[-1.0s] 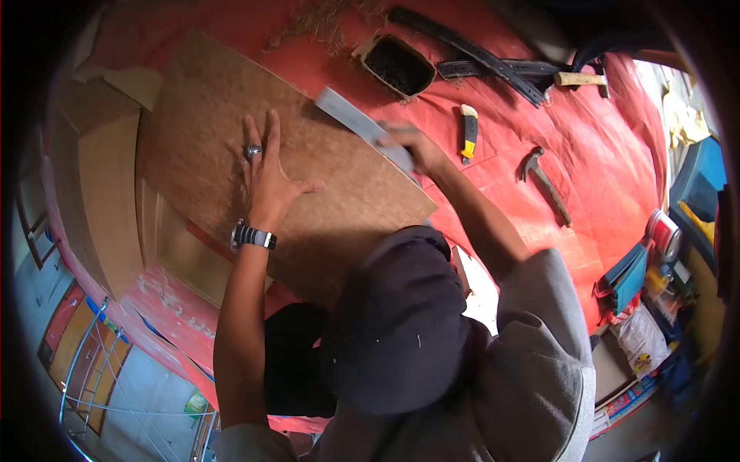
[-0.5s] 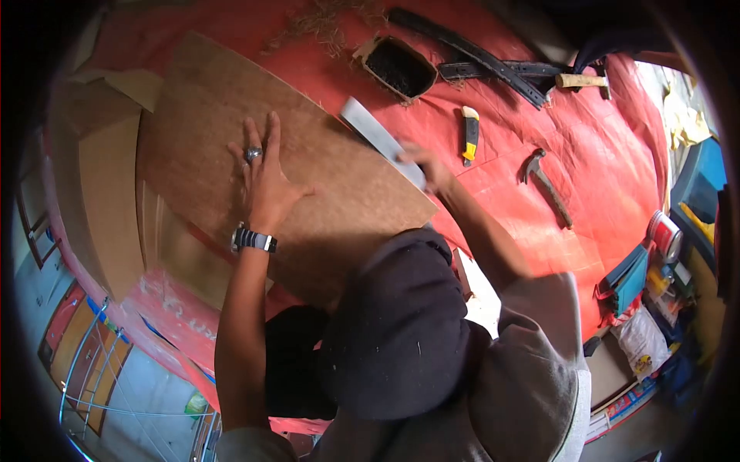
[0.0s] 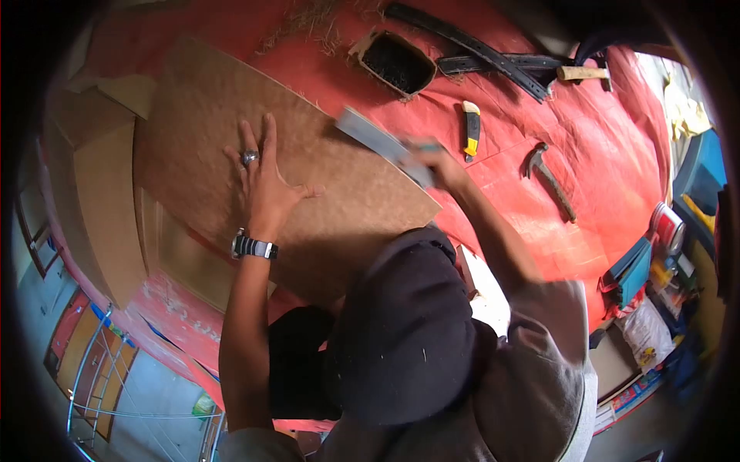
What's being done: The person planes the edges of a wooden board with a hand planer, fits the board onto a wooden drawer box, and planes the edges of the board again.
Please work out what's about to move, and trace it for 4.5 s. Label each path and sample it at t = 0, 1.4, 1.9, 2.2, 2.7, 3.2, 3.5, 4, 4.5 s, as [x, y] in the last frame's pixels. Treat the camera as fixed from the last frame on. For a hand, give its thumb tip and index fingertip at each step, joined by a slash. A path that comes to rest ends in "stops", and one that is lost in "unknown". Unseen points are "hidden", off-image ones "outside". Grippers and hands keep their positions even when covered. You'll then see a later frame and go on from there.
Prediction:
long grey hand planer: [385, 147] [425, 183] [405, 161] [361, 129] [415, 172] [283, 77] [415, 172] [287, 76] [322, 100]
right hand: [407, 161]/[392, 154] [441, 187]/[416, 193] [425, 172]/[408, 172] [379, 139]/[365, 138] [434, 190]/[419, 183] [299, 84]/[289, 87] [426, 185]/[411, 174] [300, 84]/[296, 87] [331, 110]/[318, 84]

